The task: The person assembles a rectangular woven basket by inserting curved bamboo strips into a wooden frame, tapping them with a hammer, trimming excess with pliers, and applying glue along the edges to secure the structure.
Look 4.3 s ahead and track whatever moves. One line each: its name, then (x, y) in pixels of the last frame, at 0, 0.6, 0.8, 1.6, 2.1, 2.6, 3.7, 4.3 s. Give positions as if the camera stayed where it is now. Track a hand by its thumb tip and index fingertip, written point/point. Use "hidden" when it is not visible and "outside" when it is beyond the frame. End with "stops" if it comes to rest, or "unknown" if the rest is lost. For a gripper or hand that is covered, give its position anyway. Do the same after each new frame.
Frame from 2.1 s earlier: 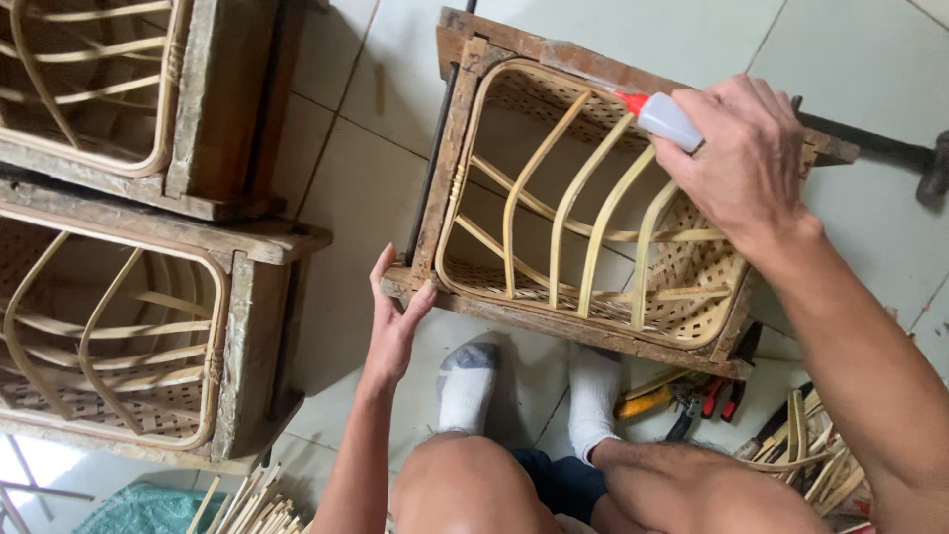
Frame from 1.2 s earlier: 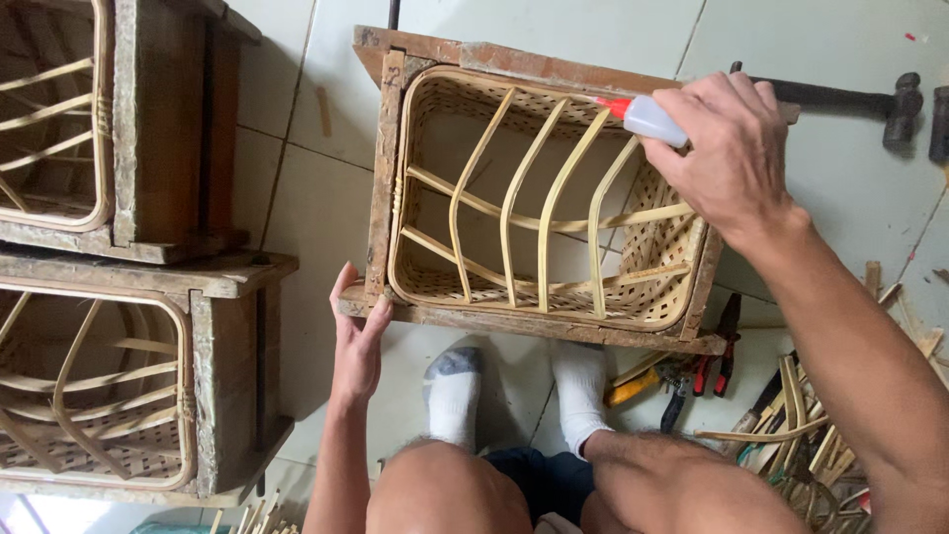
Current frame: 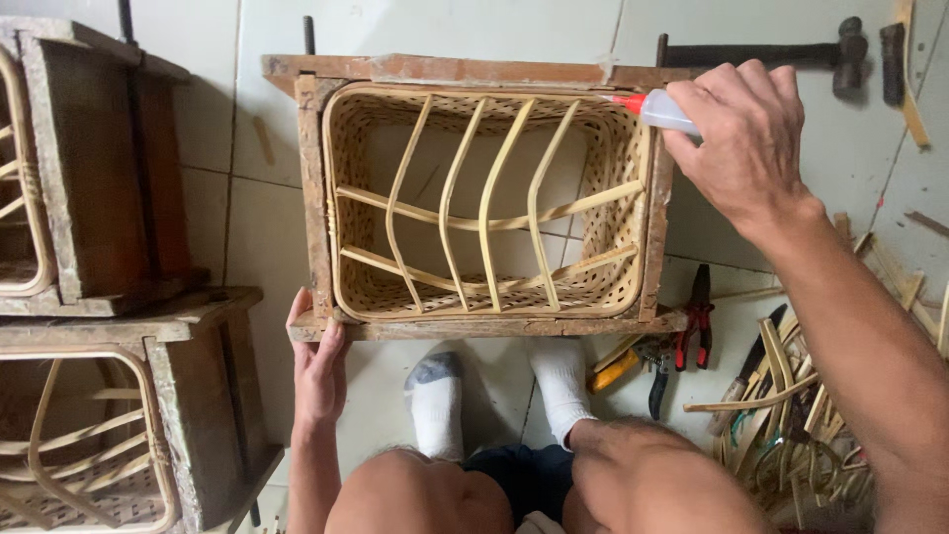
wooden mold frame with woven basket: (486, 200) (495, 206) (495, 206) (495, 206) (556, 273) (616, 207) (469, 200) (509, 178)
small glue bottle with red nozzle: (661, 111) (688, 236) (682, 236) (793, 237) (746, 235) stops
left hand: (333, 327)/(306, 292) (325, 346)/(304, 321) (356, 382)/(347, 362) (266, 175)/(296, 182) (332, 94)/(365, 129) (170, 157)/(206, 119) (263, 204)/(313, 176) (433, 270)/(366, 231)
right hand: (677, 125)/(680, 103) (675, 231)/(661, 233) (668, 227)/(656, 235) (765, 233)/(791, 225) (736, 146)/(702, 157) (822, 171)/(767, 174) (476, 404)/(503, 388) (677, 237)/(672, 257)

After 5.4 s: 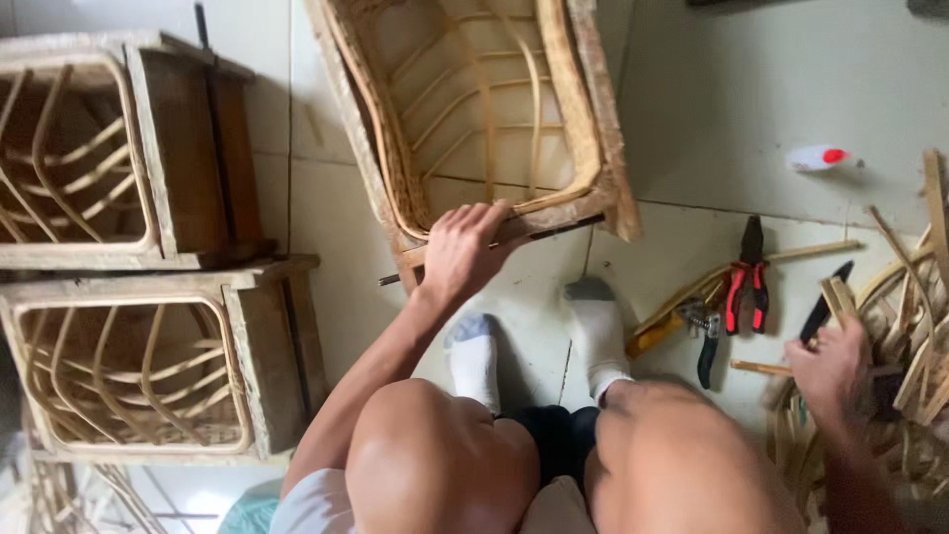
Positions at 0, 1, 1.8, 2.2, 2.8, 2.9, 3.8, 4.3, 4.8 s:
wooden mold frame with woven basket: (474, 104) (436, 113) (454, 134) (454, 133) (455, 143) (447, 143) (435, 154) (432, 166) (424, 157)
knife with dark blade and long wooden handle: (813, 329) (837, 327) (719, 256) (699, 279) (713, 268) (706, 282) (494, 347) (502, 355) (451, 150)
left hand: (523, 243)/(505, 207) (528, 273)/(521, 224) (533, 262)/(522, 211) (530, 256)/(543, 206) (532, 257)/(547, 210) (524, 259)/(532, 212) (407, 265)/(380, 234) (412, 264)/(377, 237) (416, 247)/(367, 223)
right hand: (795, 346)/(844, 323) (850, 317)/(856, 324) (660, 254)/(622, 216) (646, 266)/(612, 227) (662, 265)/(623, 228) (664, 278)/(633, 230) (435, 328)/(428, 291) (464, 338)/(445, 295) (438, 191)/(415, 177)

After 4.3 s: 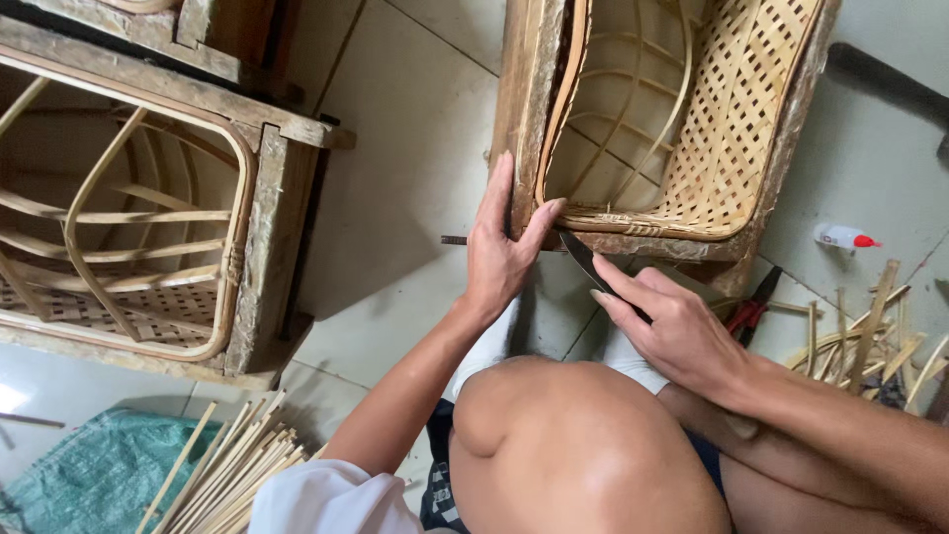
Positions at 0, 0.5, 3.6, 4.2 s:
wooden mold frame with woven basket: (660, 111) (662, 97) (679, 16) (661, 49)
knife with dark blade and long wooden handle: (667, 338) (767, 111) hidden outside
left hand: (552, 207)/(505, 157) (562, 189)/(499, 135) (556, 60)/outside (583, 29)/outside
right hand: (605, 307)/(595, 255) (688, 145)/(654, 115) unknown

